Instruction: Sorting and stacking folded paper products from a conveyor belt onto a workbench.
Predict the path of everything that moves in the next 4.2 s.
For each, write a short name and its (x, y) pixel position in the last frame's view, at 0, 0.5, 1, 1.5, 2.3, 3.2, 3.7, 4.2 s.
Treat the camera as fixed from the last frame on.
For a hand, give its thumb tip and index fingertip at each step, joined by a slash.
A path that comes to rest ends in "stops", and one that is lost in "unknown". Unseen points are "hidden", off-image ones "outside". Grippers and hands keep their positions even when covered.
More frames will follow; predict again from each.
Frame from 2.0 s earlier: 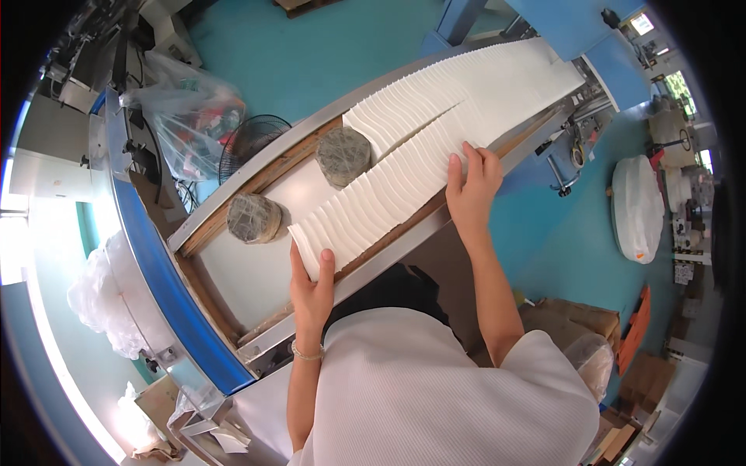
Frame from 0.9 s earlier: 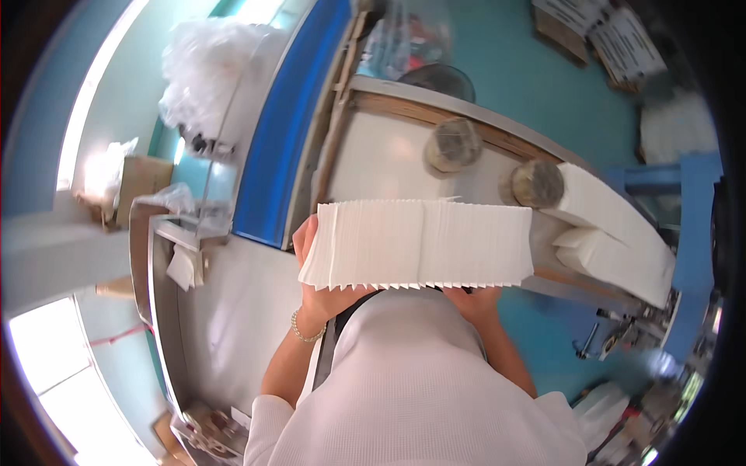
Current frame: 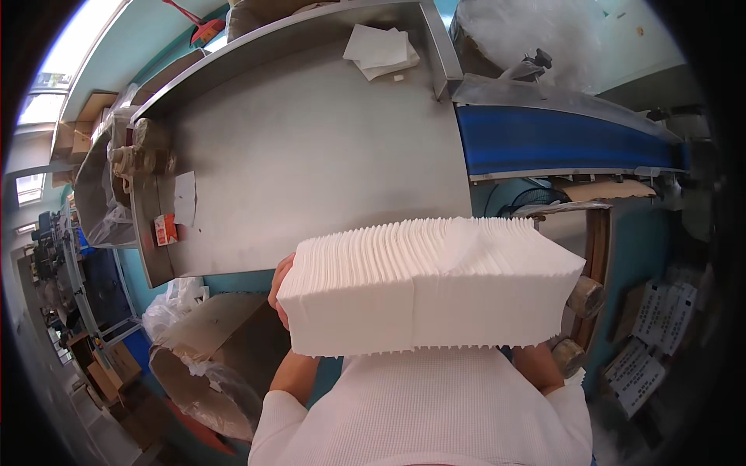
long stack of folded white napkins: (429, 287) (420, 174) (416, 157) (407, 150) (411, 153) (370, 190) (374, 187) (375, 181)
tape-wrapped cylindrical weight: (586, 297) (586, 297) (588, 317) (591, 396) (591, 396) hidden hidden hidden
left hand: (345, 295)/(310, 259) (398, 234)/(376, 217) (391, 196)/(393, 191) (389, 190)/(379, 189) (364, 181)/(372, 190) (310, 186)/(282, 188) (346, 203)/(277, 183) (344, 199)/(281, 175)
right hand: (456, 310)/(459, 287) (447, 150)/(457, 104) (561, 293)/(586, 299) (537, 398)/(539, 402) (401, 225)/(428, 215) (450, 171)/(460, 161) (455, 162)/(450, 168) (454, 175)/(441, 174)

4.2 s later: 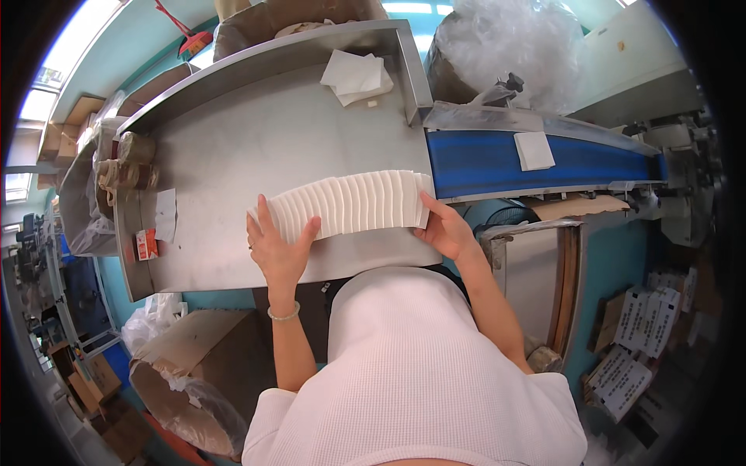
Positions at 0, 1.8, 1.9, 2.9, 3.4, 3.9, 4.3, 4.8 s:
long stack of folded white napkins: (346, 204) (356, 198) (355, 197) (359, 197) stops
left hand: (317, 220)/(258, 198) (342, 210)/(291, 181) (342, 210)/(291, 181) (350, 208)/(298, 179) (353, 204)/(300, 177) (357, 204)/(304, 175) (360, 203)/(308, 174) (365, 202)/(313, 172)
right hand: (423, 196)/(411, 195) (421, 182)/(421, 184) (412, 184)/(415, 187) (428, 195)/(416, 201) (426, 199)/(420, 202) (430, 196)/(421, 192) (421, 191)/(411, 193) (423, 193)/(411, 196)

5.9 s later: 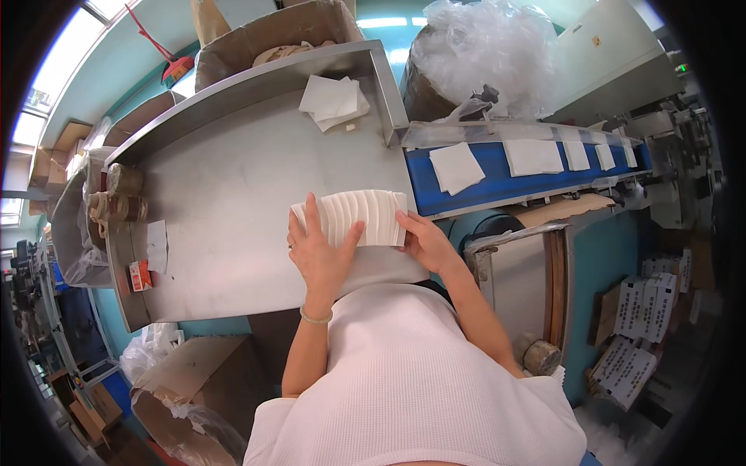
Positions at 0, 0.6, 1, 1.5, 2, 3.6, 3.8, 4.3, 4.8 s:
long stack of folded white napkins: (350, 218) (359, 214) (362, 213) (359, 213) (355, 212) (336, 202) (315, 206) (269, 251) (356, 228)
left hand: (360, 226)/(308, 196) (371, 226)/(319, 193) (371, 229)/(317, 192) (390, 230)/(334, 190) (385, 231)/(334, 189) (348, 217)/(312, 180) (306, 213)/(280, 189) (229, 271)/(252, 239) (371, 240)/(327, 209)
right hand: (402, 208)/(389, 211) (403, 202)/(394, 207) (406, 214)/(395, 220) (392, 205)/(390, 205) (398, 209)/(386, 213) (382, 219)/(390, 197) (349, 221)/(355, 190) (301, 212)/(278, 190) (378, 222)/(384, 221)

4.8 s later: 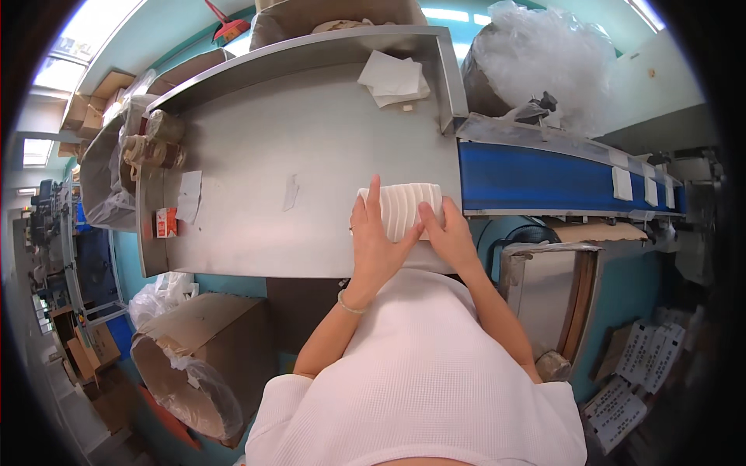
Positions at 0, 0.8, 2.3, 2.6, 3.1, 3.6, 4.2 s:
long stack of folded white napkins: (400, 210) (423, 194) (422, 200) (429, 201) (420, 198) (427, 198) (431, 199)
small bundle of folded white napkins: hidden hidden (453, 208) (466, 205) (483, 177) (549, 171) (549, 171)
small bundle of folded white napkins: hidden hidden hidden hidden hidden (455, 199) (537, 174)
left hand: (414, 225)/(375, 185) (441, 214)/(381, 171) (440, 215)/(392, 176) (445, 220)/(399, 181) (430, 215)/(392, 184) (447, 219)/(402, 180) (444, 218)/(410, 182)
right hand: (423, 208)/(427, 208) (447, 196)/(443, 199) (451, 206)/(443, 207) (462, 206)/(457, 207) (478, 195)/(468, 197) (448, 205)/(444, 204) (484, 190)/(475, 191)

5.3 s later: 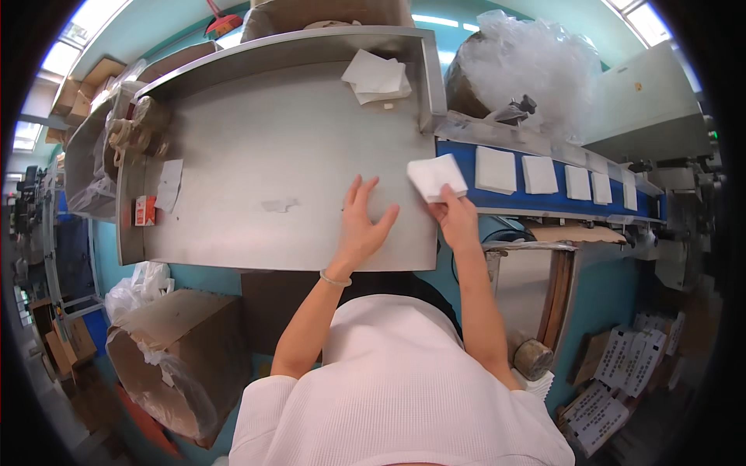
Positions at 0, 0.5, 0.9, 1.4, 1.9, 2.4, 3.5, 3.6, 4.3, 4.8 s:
tape-wrapped cylindrical weight: (533, 358) (533, 358) (533, 358) (533, 358) (540, 349) (543, 323) (544, 307) stops
long stack of folded white napkins: hidden hidden hidden (515, 403) (515, 403) (515, 403) (515, 399) (514, 398) (513, 393) (519, 384)
small bundle of folded white napkins: (436, 177) (470, 181) (470, 181) hidden hidden hidden hidden hidden hidden hidden
left hand: (395, 211)/(377, 178) (175, 319)/(170, 307) (191, 189)/(185, 176) (524, 340)/(561, 341) (517, 359)/(554, 353) (510, 349)/(545, 348) (544, 360)/(542, 342) (543, 361)/(542, 343) (544, 362)/(543, 342) (535, 377)/(546, 348)
right hand: (447, 186)/(440, 185) (322, 288)/(310, 270) outside/(312, 458) (469, 458)/(477, 459) (495, 460)/(501, 462) (492, 465)/outside (500, 456)/(499, 457) (500, 454)/(499, 456) (497, 452)/(505, 452) (513, 431)/(517, 424)

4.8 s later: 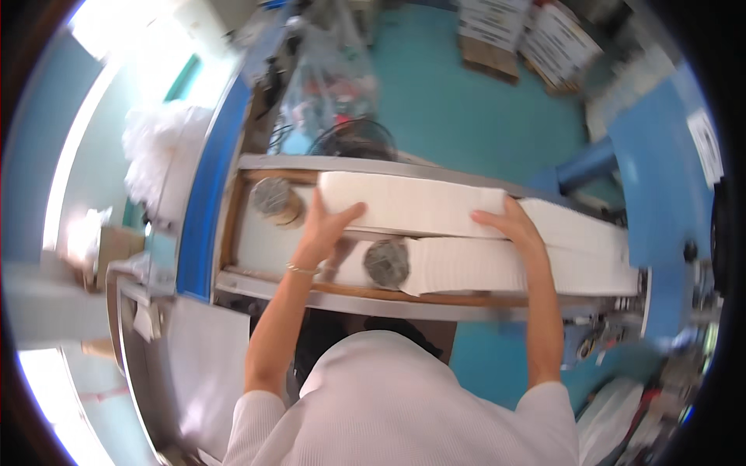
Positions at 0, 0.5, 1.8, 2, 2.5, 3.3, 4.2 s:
long stack of folded white napkins: (410, 205) (235, 303) (211, 386) (209, 384) (209, 385) (212, 371) (213, 368)
small bundle of folded white napkins: hidden hidden hidden hidden hidden (213, 300) (176, 204)
left hand: (363, 204)/(340, 184) (203, 352)/(185, 344) (225, 441)/(227, 445) (223, 442)/(224, 445) (221, 439)/(222, 442) (211, 427)/(211, 429) (209, 419)/(209, 422)
right hand: (478, 214)/(486, 196) (257, 301)/(263, 241) (188, 325)/(200, 330) (186, 324)/(197, 326) (182, 339)/(198, 333) (215, 306)/(221, 305) (214, 309)/(221, 308)

